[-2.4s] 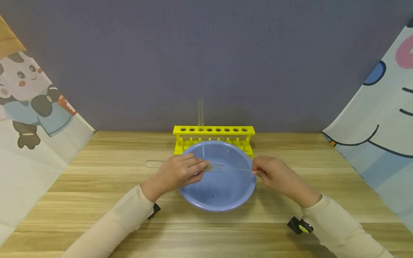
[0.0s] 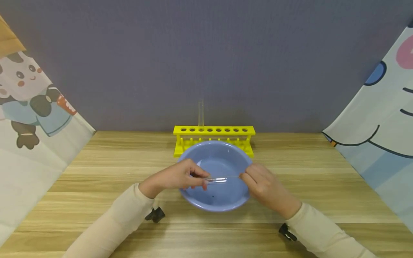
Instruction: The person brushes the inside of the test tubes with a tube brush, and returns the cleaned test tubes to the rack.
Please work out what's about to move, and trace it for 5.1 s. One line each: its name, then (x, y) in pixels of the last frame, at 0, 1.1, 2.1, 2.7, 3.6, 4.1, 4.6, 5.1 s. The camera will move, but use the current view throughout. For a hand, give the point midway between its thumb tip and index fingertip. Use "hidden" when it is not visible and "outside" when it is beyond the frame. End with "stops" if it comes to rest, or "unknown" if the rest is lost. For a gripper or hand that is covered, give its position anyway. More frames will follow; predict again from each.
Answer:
left hand: (209, 187) (215, 186) (215, 183) (215, 182) (215, 181) (215, 181) (212, 186) (207, 189)
right hand: (247, 177) (243, 180) (239, 181) (242, 183) (244, 182) (246, 178) (252, 179) (255, 179)

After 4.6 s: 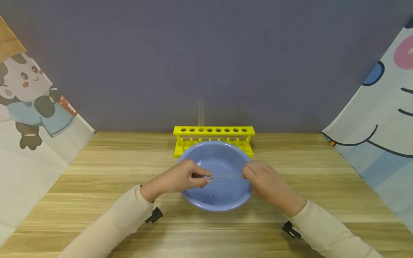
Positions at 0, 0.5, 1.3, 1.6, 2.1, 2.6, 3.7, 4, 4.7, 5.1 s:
clear glass test tube: (192, 178) (189, 180) (188, 180) (187, 180) (186, 179) (185, 178) (185, 174) (184, 175) (185, 170) (183, 170)
wire-handled tube brush: (204, 178) (206, 179) (210, 179) (211, 178) (214, 178) (215, 177) (215, 173) (215, 173) (220, 174) (222, 176)
left hand: (211, 185) (207, 189) (206, 188) (205, 187) (206, 186) (206, 183) (206, 178) (206, 177) stops
right hand: (251, 178) (255, 179) (261, 177) (258, 176) (260, 176) (263, 177) (258, 174) (257, 175) (264, 178) (269, 181)

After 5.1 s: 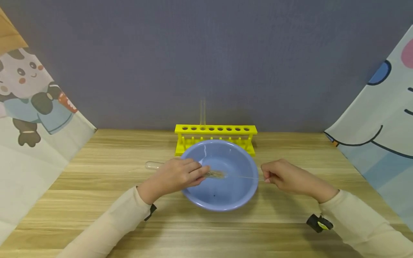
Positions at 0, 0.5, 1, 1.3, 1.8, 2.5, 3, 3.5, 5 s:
clear glass test tube: (185, 170) (184, 170) (181, 172) (180, 174) (176, 176) (173, 172) (173, 172) (172, 171) (169, 168)
wire-handled tube brush: (224, 176) (226, 174) (229, 171) (231, 172) (233, 171) (237, 169) (237, 169) (237, 169) (244, 170)
left hand: (207, 175) (206, 175) (203, 175) (202, 177) (199, 178) (193, 175) (192, 174) (193, 174) (188, 172)
right hand: (272, 182) (274, 179) (279, 172) (281, 171) (289, 170) (291, 169) (285, 173) (282, 172) (292, 174)

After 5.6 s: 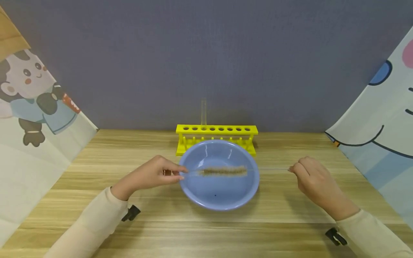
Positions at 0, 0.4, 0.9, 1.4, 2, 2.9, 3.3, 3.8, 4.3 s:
clear glass test tube: (165, 173) (163, 174) (164, 176) (165, 176) (167, 176) (170, 169) stops
left hand: (186, 178) (182, 176) (184, 178) (184, 178) (188, 179) (189, 173) stops
right hand: (298, 171) (304, 168) (306, 167) (309, 168) (305, 169) (298, 178) (299, 183) (299, 192) (293, 190)

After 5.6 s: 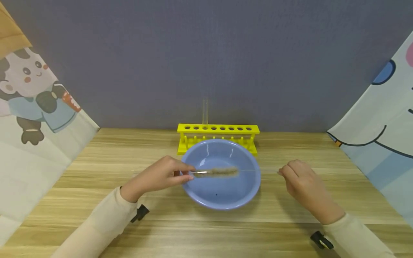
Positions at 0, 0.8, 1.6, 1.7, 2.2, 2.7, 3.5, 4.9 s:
clear glass test tube: (174, 175) (180, 174) (183, 169) (183, 168) (185, 166) (187, 166) (190, 168) (192, 171)
wire-handled tube brush: (239, 171) (236, 169) (232, 170) (231, 169) (229, 167) (223, 167) (214, 169) (201, 171)
left hand: (196, 179) (200, 178) (207, 174) (207, 173) (209, 170) (210, 170) (213, 172) (215, 176)
right hand: (286, 173) (285, 171) (279, 172) (277, 173) (275, 175) (267, 177) (257, 178) (249, 171)

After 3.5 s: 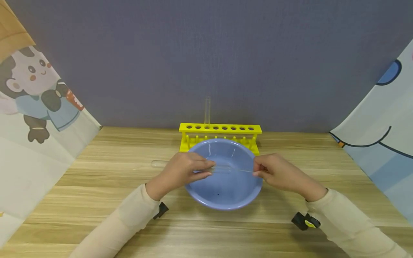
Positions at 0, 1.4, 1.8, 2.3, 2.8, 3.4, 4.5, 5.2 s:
clear glass test tube: (192, 167) (194, 170) (196, 171) (196, 173) (196, 171) (197, 172) (194, 176) (189, 177)
wire-handled tube brush: (216, 168) (203, 171) (202, 172) (201, 173) (203, 172) (206, 173) (212, 175) (217, 176)
left hand: (215, 172) (217, 176) (218, 177) (219, 179) (220, 179) (221, 178) (219, 182) (213, 183)
right hand: (258, 178) (251, 171) (249, 174) (242, 178) (247, 178) (251, 180) (263, 177) (265, 175)

